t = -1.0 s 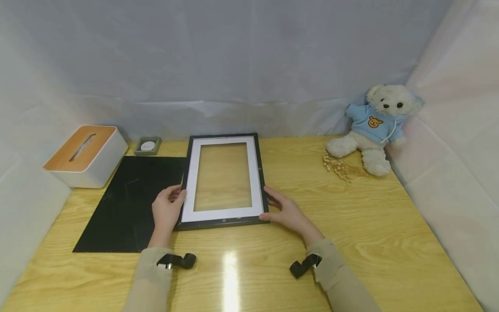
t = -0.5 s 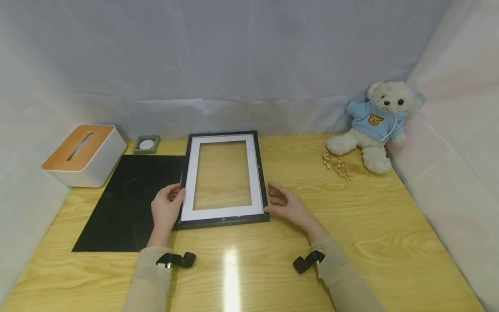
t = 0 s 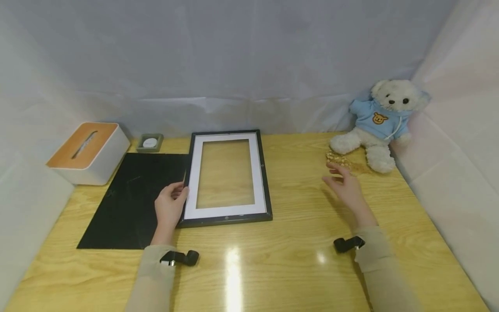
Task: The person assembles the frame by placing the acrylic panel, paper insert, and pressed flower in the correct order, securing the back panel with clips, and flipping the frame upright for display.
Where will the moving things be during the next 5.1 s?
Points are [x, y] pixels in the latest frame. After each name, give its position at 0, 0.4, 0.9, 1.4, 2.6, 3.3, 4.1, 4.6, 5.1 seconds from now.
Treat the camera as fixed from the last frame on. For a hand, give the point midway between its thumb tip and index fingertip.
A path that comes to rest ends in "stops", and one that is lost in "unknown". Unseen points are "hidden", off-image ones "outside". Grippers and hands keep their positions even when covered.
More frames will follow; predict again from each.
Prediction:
dried flower sprig: [339, 162] [339, 162] [342, 165] [338, 165] [274, 162] [232, 158] [229, 161] stops
left hand: [181, 184] [181, 184] [181, 184] [181, 184] [181, 184] [181, 184] [181, 184] [180, 183] [164, 187]
right hand: [316, 170] [351, 166] [347, 168] [342, 171] [278, 174] [225, 171] [224, 175] [232, 190] [208, 210]

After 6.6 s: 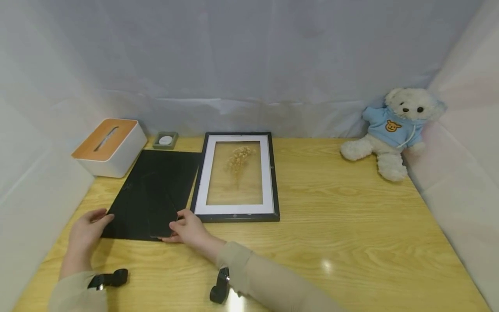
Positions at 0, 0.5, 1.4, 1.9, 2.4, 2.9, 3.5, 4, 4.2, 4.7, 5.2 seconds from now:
black back panel with stand: [155, 192] [152, 192] [151, 187] [163, 177] [199, 172] [228, 167] [236, 168] [239, 170] [240, 170] [239, 171] [237, 173]
left hand: [106, 209] [107, 208] [107, 198] [117, 189] [155, 181] [186, 175] [193, 177] [191, 183] [189, 183] [195, 186] [196, 187]
right hand: [168, 218] [168, 222] [175, 214] [191, 202] [227, 182] [255, 174] [263, 175] [267, 175] [267, 175] [263, 176] [259, 177]

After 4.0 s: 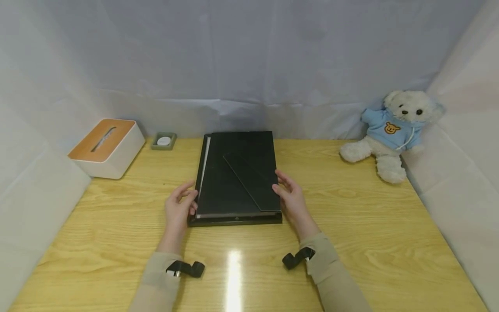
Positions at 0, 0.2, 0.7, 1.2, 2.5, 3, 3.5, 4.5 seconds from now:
right hand: [268, 177] [268, 177] [264, 178] [260, 179] [259, 187] [262, 186] stops

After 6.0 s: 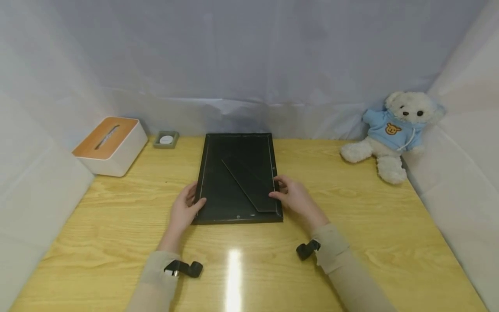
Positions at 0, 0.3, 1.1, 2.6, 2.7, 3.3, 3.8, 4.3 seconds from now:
right hand: [264, 184] [260, 170] [239, 143] [238, 146] [240, 146] [270, 164] [267, 175] [264, 177]

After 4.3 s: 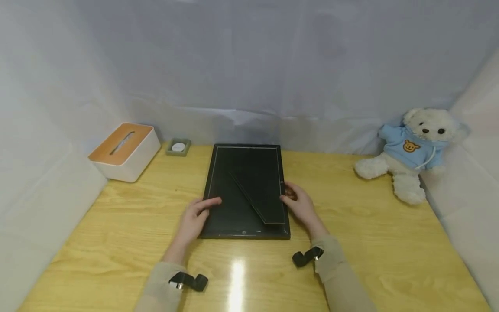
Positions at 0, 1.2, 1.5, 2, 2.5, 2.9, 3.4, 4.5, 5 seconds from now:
black picture frame with white mat: [246, 189] [244, 190] [245, 189] [249, 177] [254, 178] [256, 169] [260, 166] [262, 160] [285, 163]
black back panel with stand: [246, 188] [244, 189] [245, 188] [249, 177] [254, 178] [256, 170] [260, 169] [263, 164] [285, 170]
left hand: [207, 200] [201, 198] [201, 198] [203, 194] [205, 189] [207, 181] [209, 180] [215, 186] [230, 198]
right hand: [275, 188] [275, 186] [276, 185] [283, 181] [291, 181] [298, 175] [304, 168] [294, 194] [305, 206]

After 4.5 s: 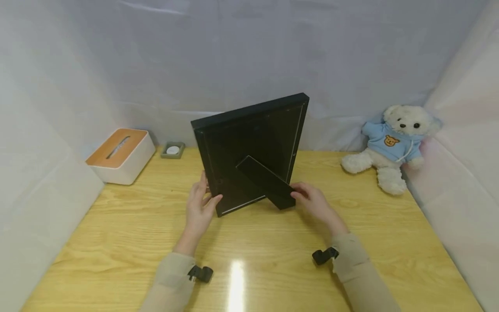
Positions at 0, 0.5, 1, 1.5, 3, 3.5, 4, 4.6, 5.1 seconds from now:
black picture frame with white mat: [253, 158] [274, 160] [287, 165] [287, 168] [277, 166] [272, 165] [271, 166] [266, 157] [265, 153]
dried flower sprig: hidden hidden hidden [287, 168] [275, 155] [270, 155] [269, 155] [266, 149] [264, 146]
black back panel with stand: [253, 161] [274, 167] [291, 181] [287, 170] [277, 169] [272, 167] [271, 168] [266, 159] [265, 155]
left hand: [209, 183] [222, 193] [239, 201] [257, 206] [221, 171] [219, 166] [217, 168] [215, 167] unknown
right hand: [284, 189] [295, 201] [315, 148] [305, 162] [318, 116] [311, 111] [318, 114] [302, 171] [299, 171]

